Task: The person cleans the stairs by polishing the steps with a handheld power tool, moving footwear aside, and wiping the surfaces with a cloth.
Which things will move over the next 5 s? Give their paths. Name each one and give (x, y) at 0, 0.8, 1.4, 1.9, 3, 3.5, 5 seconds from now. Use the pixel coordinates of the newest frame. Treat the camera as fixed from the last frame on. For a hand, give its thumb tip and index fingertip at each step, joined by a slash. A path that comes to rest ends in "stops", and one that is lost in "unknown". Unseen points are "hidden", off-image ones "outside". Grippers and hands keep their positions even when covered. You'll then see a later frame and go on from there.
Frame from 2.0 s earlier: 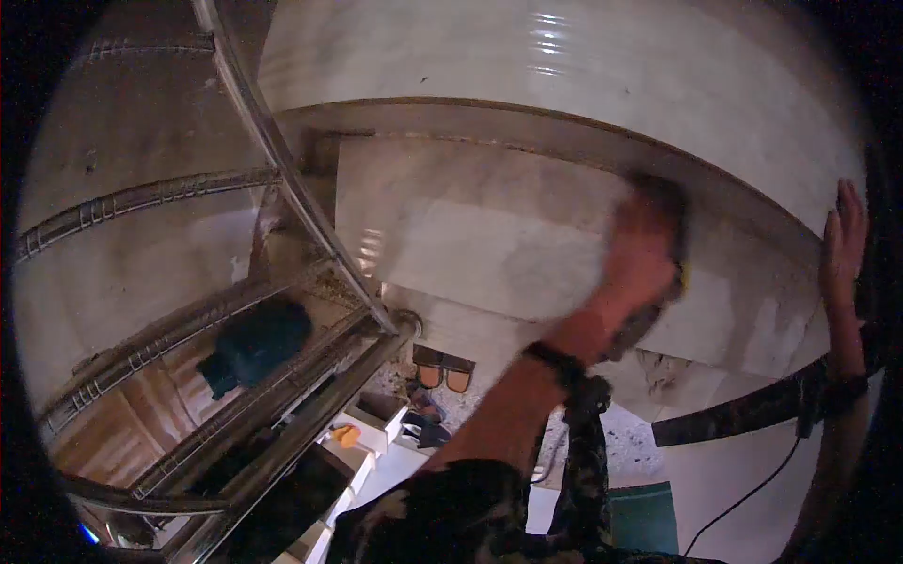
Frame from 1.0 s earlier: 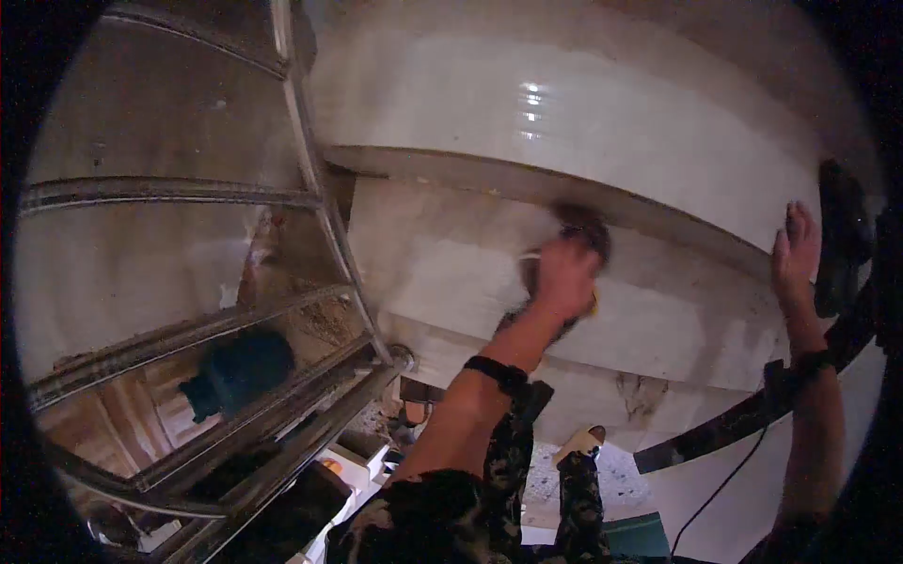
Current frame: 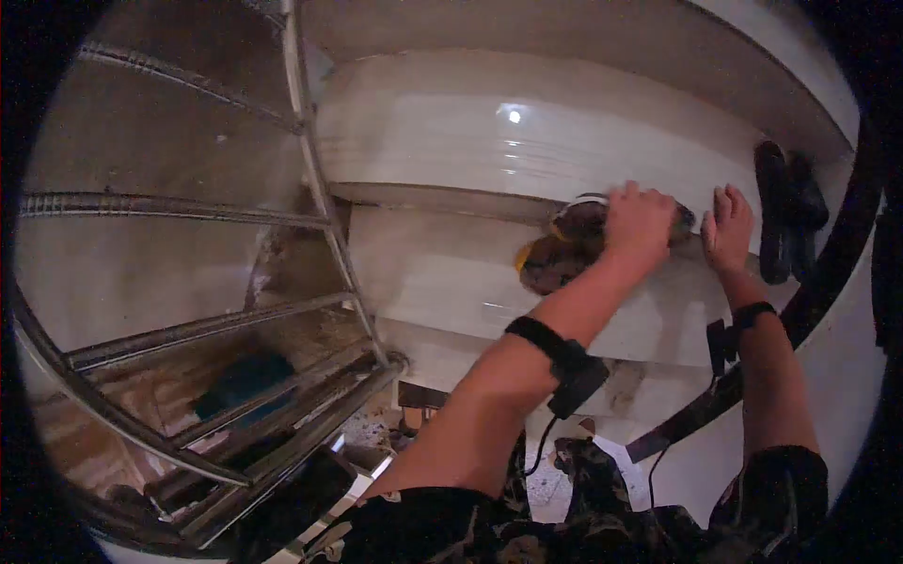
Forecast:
dark brown rag with yellow patch: (578, 243) (599, 288) (620, 278) (739, 282) (695, 343) (682, 311) (572, 344)
left hand: (655, 233)/(661, 210) (611, 290)/(619, 271) (626, 274)/(620, 251) (732, 288)/(736, 271) (706, 380)/(711, 375) (683, 322)/(688, 291) (555, 350)/(564, 320)
right hand: (711, 213)/(720, 188) (695, 214)/(706, 193) (707, 342)/(729, 333) (708, 342)/(730, 334) (713, 378)/(711, 369) (697, 387)/(693, 379) (707, 330)/(721, 319)

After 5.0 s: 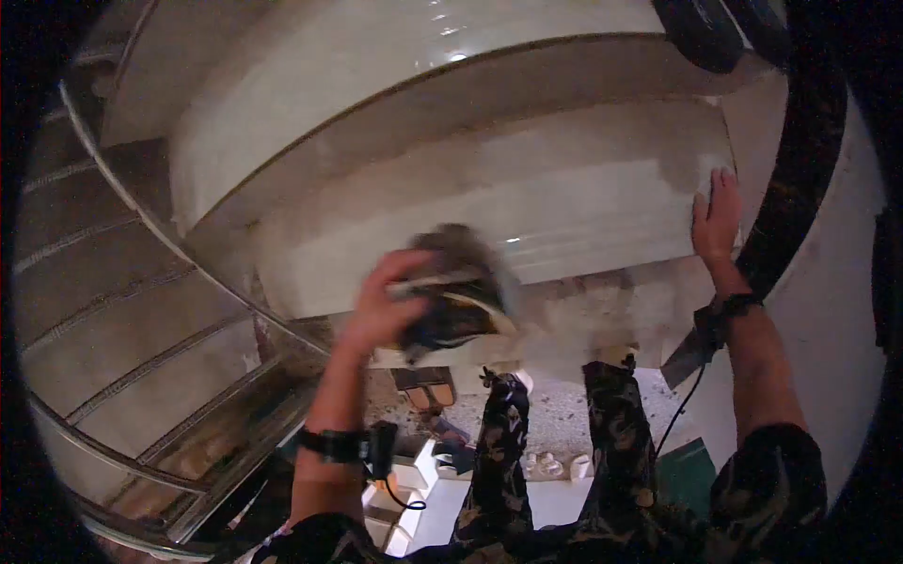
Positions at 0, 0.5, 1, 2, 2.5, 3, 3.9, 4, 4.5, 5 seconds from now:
dark brown rag with yellow patch: (451, 289) (473, 166) (689, 113) (525, 300) (345, 286) (419, 343) (575, 358) (602, 418) (759, 249) (742, 188)
left hand: (424, 305)/(428, 260) (513, 162)/(481, 145) (731, 140)/(724, 115) (517, 336)/(526, 304) (363, 296)/(345, 282) (410, 340)/(400, 329) (572, 374)/(581, 356) (596, 418)/(612, 397) (513, 267)/(489, 233) (500, 261)/(490, 232)
right hand: (703, 198)/(718, 175) (701, 194)/(717, 170) (703, 199)/(721, 178) (684, 219)/(698, 197) (618, 190)/(649, 160) (651, 189)/(669, 164) (651, 243)/(663, 227) (661, 316)/(659, 286) (786, 240)/(792, 210) (753, 218)/(756, 187)

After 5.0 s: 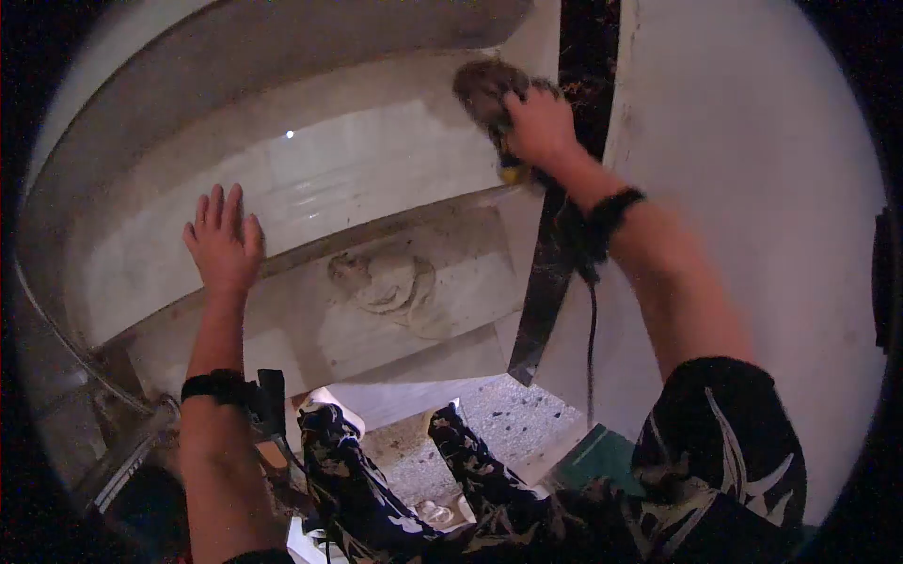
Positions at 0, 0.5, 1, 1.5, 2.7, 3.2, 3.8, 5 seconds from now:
dark brown rag with yellow patch: (498, 107) (478, 145) (402, 213) (457, 238) (457, 266) (463, 263) (460, 265) (496, 232)
beige cloth: (387, 285) (387, 285) (387, 285) (387, 285) (384, 284) (196, 345) (299, 363) (396, 301)
left hand: (247, 220)/(236, 188) (245, 223)/(233, 191) (241, 220)/(233, 191) (239, 219)/(231, 189) (388, 291)/(377, 259) (196, 334)/(180, 338) (298, 371)/(273, 349) (251, 443)/(233, 447)
right hand: (519, 133)/(514, 102) (475, 110)/(477, 95) (416, 257)/(396, 251) (444, 266)/(457, 230) (456, 274)/(458, 246) (464, 273)/(467, 247) (461, 274)/(463, 248) (491, 241)/(498, 221)

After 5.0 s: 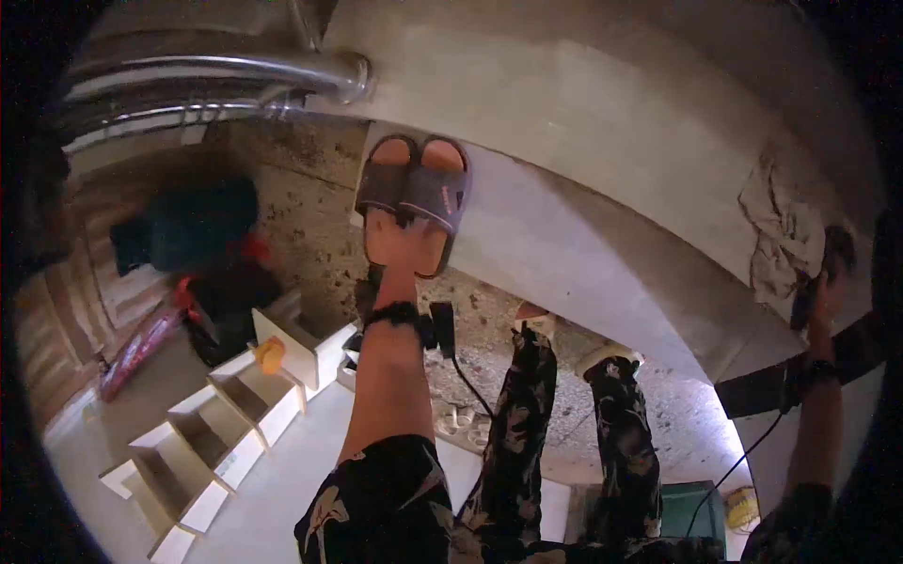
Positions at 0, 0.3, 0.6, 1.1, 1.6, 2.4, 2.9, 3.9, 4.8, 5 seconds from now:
beige cloth: (780, 233) (780, 233) (780, 233) (780, 233) (780, 233) (780, 233) (782, 185) hidden outside outside
pair of gray and orange slippers: (413, 197) (419, 226) (417, 312) (398, 78) (406, 124) (426, 200) (419, 214) stops
left hand: (410, 218)/(379, 204) (399, 246)/(389, 232) (395, 334)/(386, 316) (287, 89)/(298, 79) (324, 102)/(336, 70) (493, 230)/(486, 214) (810, 181)/(810, 152) unknown

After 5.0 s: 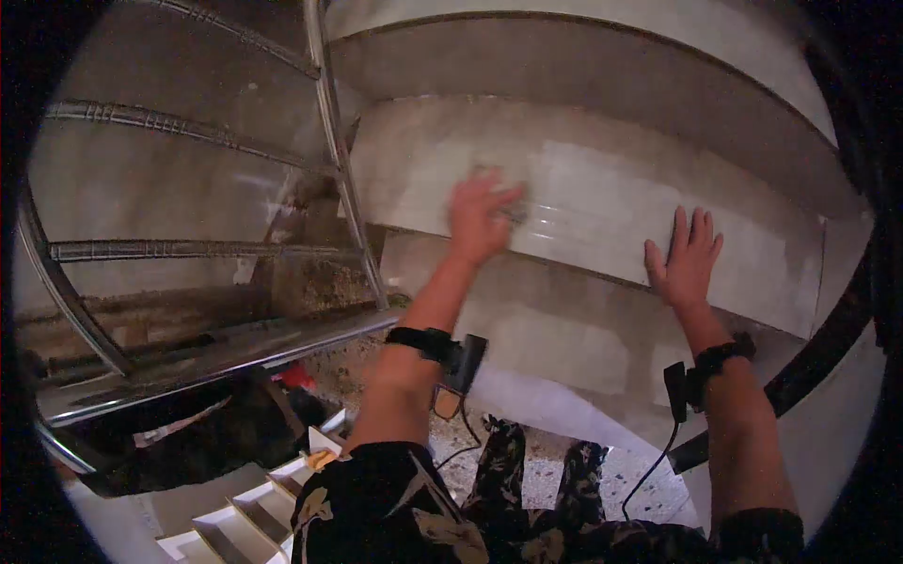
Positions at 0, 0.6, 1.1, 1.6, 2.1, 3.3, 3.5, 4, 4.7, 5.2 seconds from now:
dark brown rag with yellow patch: (742, 344) (742, 344) (742, 344) (742, 344) (742, 344) (742, 344) (742, 344) (742, 344) (742, 344) (729, 397)
beige cloth: (501, 202) (424, 199) (463, 217) (573, 122) (762, 255) (782, 378) (693, 273) (727, 404) (662, 492) (529, 325)
left hand: (499, 215)/(516, 192) (419, 211)/(418, 184) (453, 233)/(452, 197) (598, 139)/(584, 112) (761, 260)/(769, 244) (770, 379)/(786, 368) (693, 286)/(705, 254) (721, 408)/(733, 395) (668, 495)/(673, 486) (536, 332)/(520, 316)
right hand: (655, 243)/(684, 210) (669, 242)/(684, 210) (671, 241)/(686, 211) (660, 241)/(680, 210) (661, 237)/(678, 211) (745, 400)/(742, 396) (747, 393)/(744, 388) (736, 394)/(736, 388) (716, 403)/(717, 399) (702, 381)/(741, 357)

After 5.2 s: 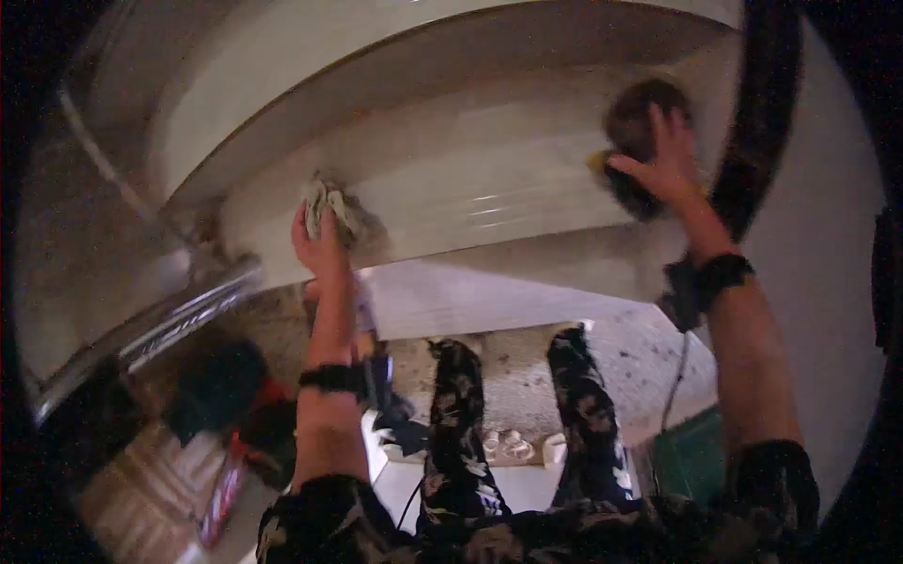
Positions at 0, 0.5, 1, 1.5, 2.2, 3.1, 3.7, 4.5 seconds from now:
dark brown rag with yellow patch: (643, 141) (651, 136) (667, 139) (646, 139) (651, 134) (681, 258) (660, 276) (647, 289)
beige cloth: (332, 211) (474, 206) (242, 235) (278, 209) (372, 143) (596, 88) (656, 91) (663, 125)
left hand: (329, 212)/(312, 207) (462, 217)/(468, 191) (245, 236)/(235, 231) (272, 215)/(256, 199) (400, 166)/(374, 152) (593, 104)/(595, 70) (646, 107)/(653, 75) (646, 132)/(660, 102)
right hand: (614, 163)/(654, 105) (623, 161)/(653, 114) (643, 152)/(654, 112) (618, 149)/(632, 96) (618, 160)/(651, 110) (682, 276)/(704, 254) (672, 277)/(675, 264) (662, 287)/(661, 271)

